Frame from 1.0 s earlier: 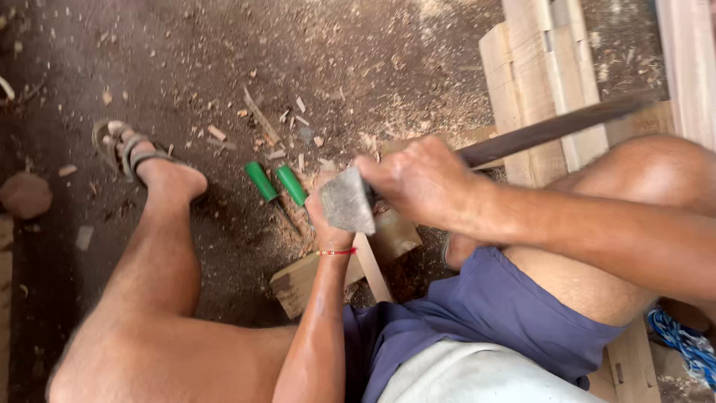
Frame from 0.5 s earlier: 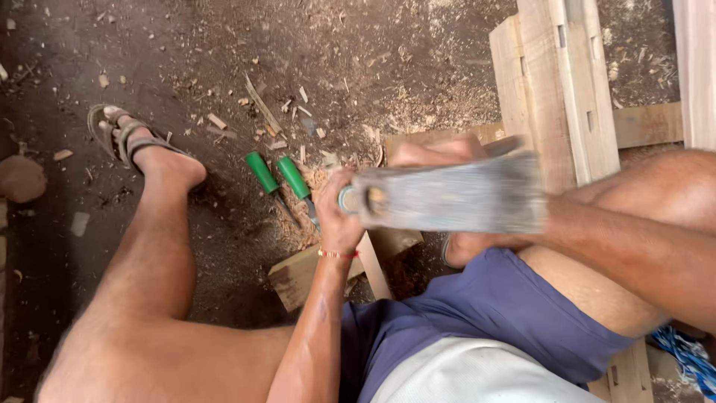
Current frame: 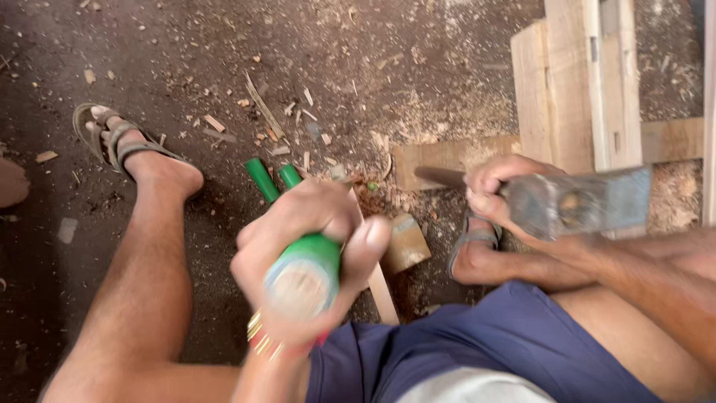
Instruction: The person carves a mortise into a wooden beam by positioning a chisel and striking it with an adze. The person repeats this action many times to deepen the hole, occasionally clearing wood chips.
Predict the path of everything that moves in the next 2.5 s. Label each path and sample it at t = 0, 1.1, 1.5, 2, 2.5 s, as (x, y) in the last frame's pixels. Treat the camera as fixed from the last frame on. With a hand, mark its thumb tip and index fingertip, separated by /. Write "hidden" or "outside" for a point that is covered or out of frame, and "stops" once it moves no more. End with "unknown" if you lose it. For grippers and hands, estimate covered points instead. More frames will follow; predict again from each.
adze with metal head and wooden handle: (543, 201) (532, 179) (523, 196) (522, 182) (521, 184)
green-handled chisel: (310, 260) (298, 204) (375, 268) (372, 274) (367, 264)
left hand: (373, 223)/(342, 233) (356, 203)/(316, 179) (408, 292)/(409, 282) (408, 301)/(398, 284) (403, 290)/(395, 272)
right hand: (469, 205)/(478, 192) (460, 184)/(465, 177) (452, 199)/(453, 186) (456, 188)/(456, 178) (456, 191)/(456, 181)

